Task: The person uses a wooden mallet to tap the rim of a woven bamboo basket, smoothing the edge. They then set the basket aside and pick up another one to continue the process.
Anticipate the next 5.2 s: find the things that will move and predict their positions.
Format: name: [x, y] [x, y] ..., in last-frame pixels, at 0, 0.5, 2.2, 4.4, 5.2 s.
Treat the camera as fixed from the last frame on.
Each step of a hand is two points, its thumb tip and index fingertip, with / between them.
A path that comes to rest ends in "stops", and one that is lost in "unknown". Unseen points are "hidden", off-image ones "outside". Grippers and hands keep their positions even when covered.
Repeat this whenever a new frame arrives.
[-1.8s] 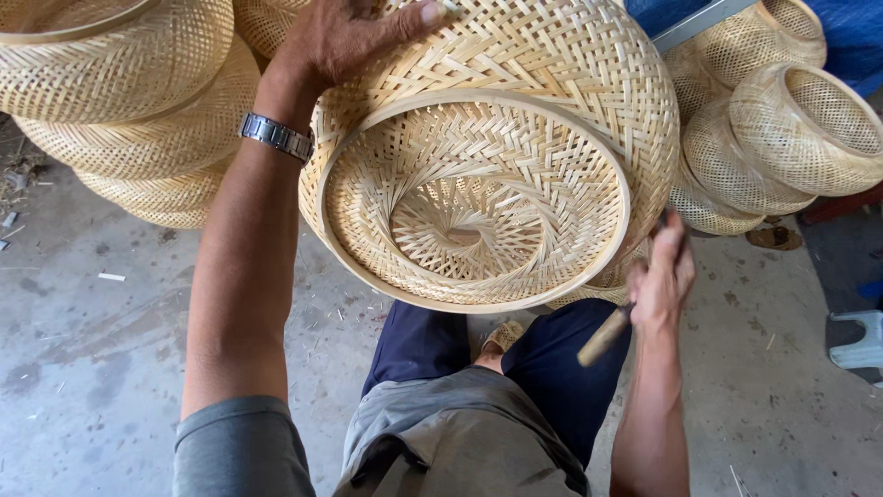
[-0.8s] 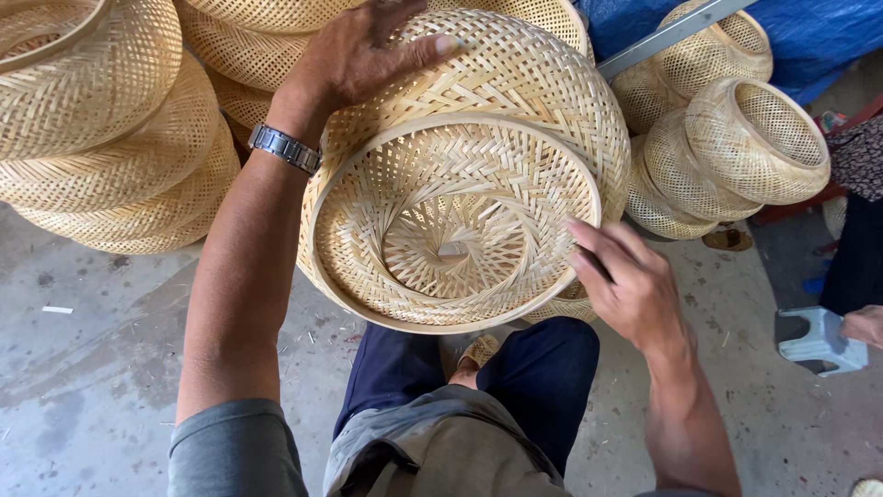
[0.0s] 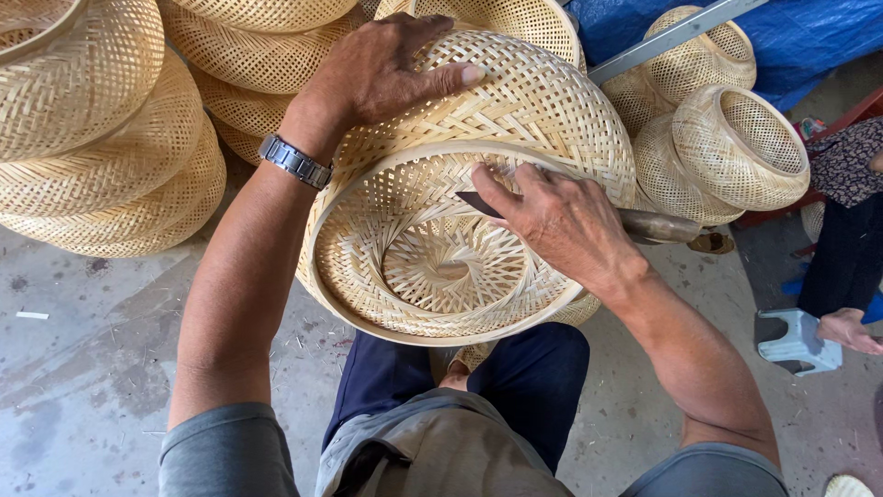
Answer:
large woven bamboo basket: [466, 186] [466, 189] [464, 181] hidden [437, 173]
wooden-handled knife: [577, 215] [572, 223] [468, 261] [577, 216] [574, 222]
right hand: [497, 218]/[478, 169] [515, 199]/[481, 172] [439, 211]/[467, 157] [486, 210]/[471, 153] [484, 208]/[457, 169]

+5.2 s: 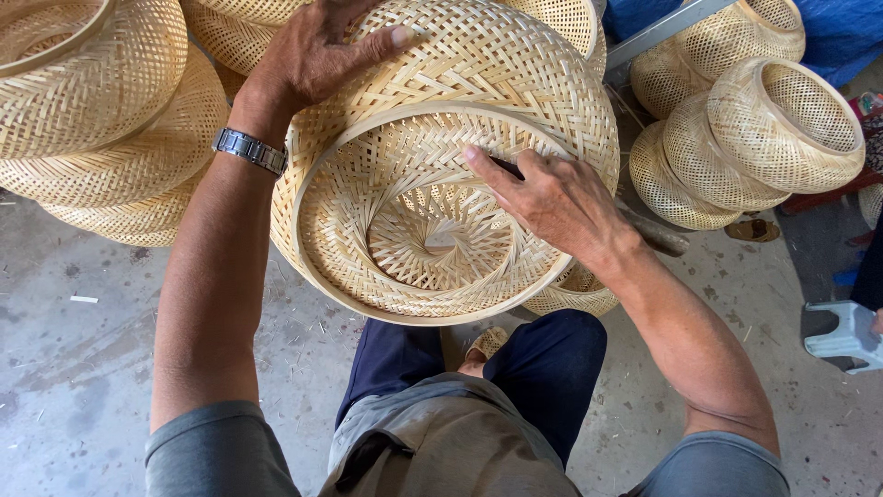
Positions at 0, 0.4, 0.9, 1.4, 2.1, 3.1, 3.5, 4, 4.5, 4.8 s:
large woven bamboo basket: [446, 160] [447, 160] [447, 160] [439, 159] [441, 158] [439, 154] [436, 154] [433, 156] stops
wooden-handled knife: [586, 204] [567, 217] [514, 285] [595, 285] [490, 253] [503, 301] [495, 254] [482, 255] [503, 250] [581, 252]
left hand: [403, 48]/outside [403, 51]/outside [407, 52]/outside [378, 47]/outside [399, 48]/outside [381, 42]/outside [377, 45]/outside [382, 44]/outside [377, 43]/outside [364, 42]/outside
right hand: [494, 195]/[464, 155] [493, 199]/[470, 170] [441, 284]/[412, 274] [568, 248]/[583, 201] [466, 205]/[497, 146] [459, 291]/[449, 256] [468, 211]/[490, 156] [461, 201]/[486, 150] [472, 197]/[484, 163] [592, 190]/[619, 147]

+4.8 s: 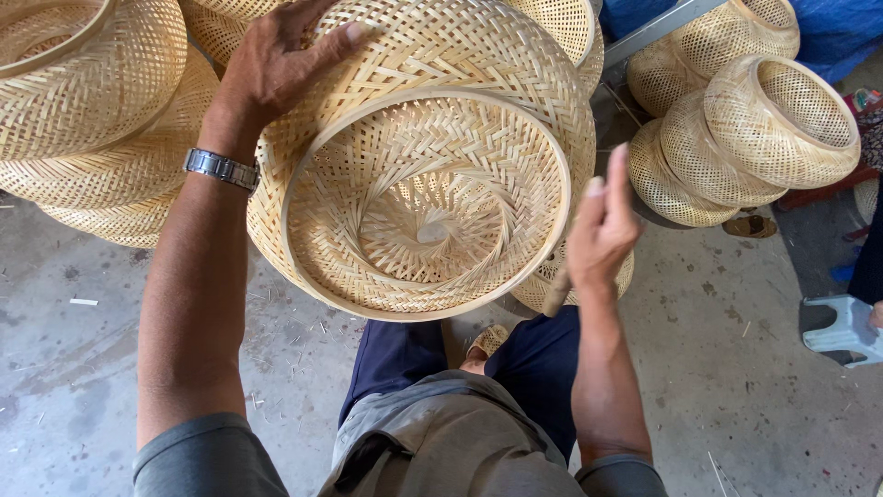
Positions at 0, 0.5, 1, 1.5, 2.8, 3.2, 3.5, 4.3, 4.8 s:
large woven bamboo basket: [422, 153] [428, 159] [423, 162] [425, 165] [416, 168] [414, 170] [416, 169] [404, 163] [406, 164]
wooden-handled knife: [577, 248] [588, 203] [592, 191] [587, 201] [508, 242] [503, 243] [505, 242] [578, 294] [532, 222]
left hand: [354, 46]/outside [362, 52]/outside [367, 54]/[352, 2] [372, 57]/[354, 3] [336, 65]/[316, 11] [340, 68]/[317, 15] [339, 69]/[320, 16] [303, 60]/[288, 11] [311, 64]/[299, 13]
right hand: [586, 186]/[612, 143] [517, 188]/[524, 129] [526, 159]/[487, 132] [515, 172]/[496, 132] [472, 208]/[494, 133] [471, 210]/[493, 137] [471, 210]/[491, 137] [580, 238]/[588, 219] [468, 211]/[465, 156]

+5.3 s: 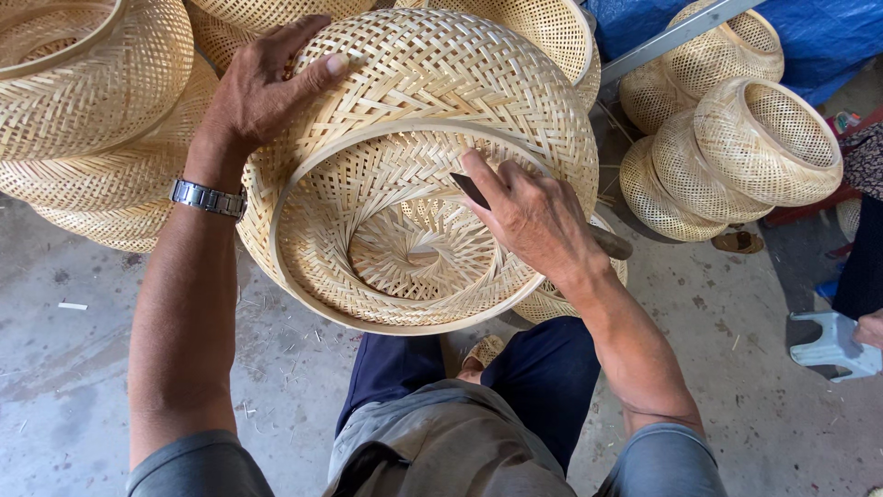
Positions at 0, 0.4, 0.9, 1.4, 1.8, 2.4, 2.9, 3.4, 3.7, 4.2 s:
large woven bamboo basket: [417, 171] [419, 173] [405, 165] [443, 146] [434, 171] [441, 162] [438, 165] [427, 165] [427, 168] [448, 158]
wooden-handled knife: [541, 215] [537, 214] [570, 307] [632, 262] [627, 251] [625, 213] [602, 327] [532, 355] [523, 348] [611, 285]
left hand: [336, 75]/[319, 18] [340, 76]/[324, 21] [289, 65]/[280, 16] [237, 105]/[240, 60] [240, 179]/[259, 145] [399, 46]/outside [382, 55]/outside [358, 54]/[330, 9] [343, 56]/outside [266, 131]/[255, 87]
right hand: [469, 207]/[469, 152] [464, 201]/[470, 154] [576, 245]/[573, 251] [614, 209]/[619, 174] [587, 207]/[619, 149] [574, 197]/[611, 148] [651, 272]/[614, 238] [549, 297]/[536, 297] [552, 290]/[531, 298] [629, 220]/[609, 210]

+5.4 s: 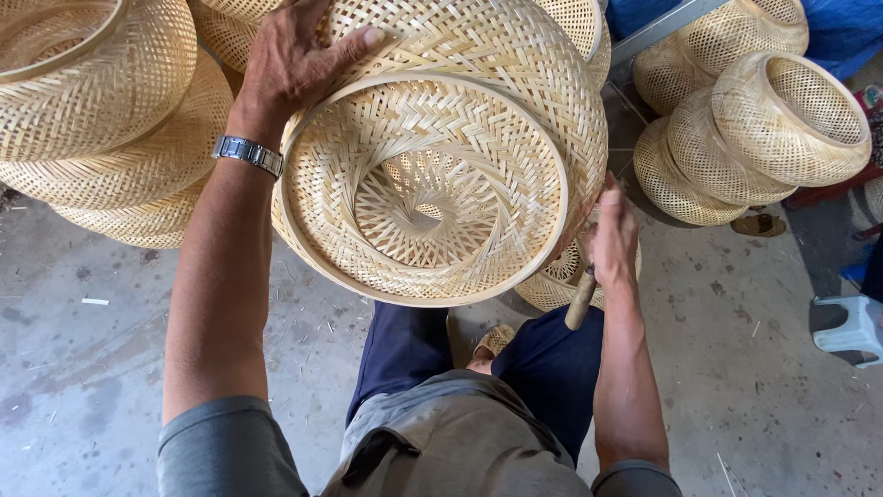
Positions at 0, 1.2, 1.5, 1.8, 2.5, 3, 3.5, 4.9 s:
large woven bamboo basket: [441, 138] [434, 145] [428, 146] [424, 151] [425, 150] [426, 151] [426, 149] [406, 148]
wooden-handled knife: [593, 262] [592, 236] [586, 199] [572, 190] [579, 194] [549, 206] [535, 226] [506, 225]
left hand: [372, 46]/outside [367, 61]/outside [380, 66]/[342, 9] [385, 75]/[342, 8] [389, 75]/[352, 13] [393, 78]/[359, 11] [390, 68]/[357, 0] [379, 67]/outside
right hand: [613, 197]/[608, 172] [534, 213]/[556, 154] [498, 178]/[487, 125] [501, 167]/[503, 127] [511, 164]/[478, 125] [473, 184]/[446, 150] [480, 200]/[487, 151] [506, 162]/[517, 125]

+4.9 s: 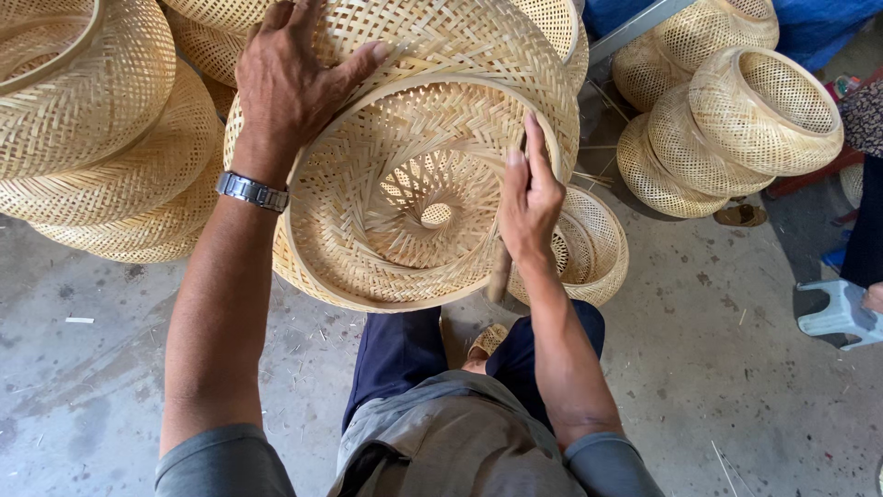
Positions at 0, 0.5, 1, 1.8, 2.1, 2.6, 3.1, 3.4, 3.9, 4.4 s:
wooden-handled knife: [510, 221] [501, 227] [497, 242] [528, 194] [476, 257] [480, 232] [455, 223] [466, 226] [518, 203] [490, 205]
left hand: [380, 59]/outside [359, 65]/outside [352, 65]/outside [362, 67]/[321, 3] [363, 67]/outside [370, 59]/outside [374, 60]/outside [369, 62]/outside [358, 63]/[318, 1] [355, 68]/[313, 1]
right hand: [510, 157]/[522, 119] [464, 178]/[483, 119] [457, 191]/[454, 144] [448, 173]/[427, 125] [407, 236]/[368, 213] [445, 171]/[453, 133] [435, 165]/[451, 113] [443, 160]/[456, 115] [465, 186]/[458, 123] [435, 188]/[427, 120]

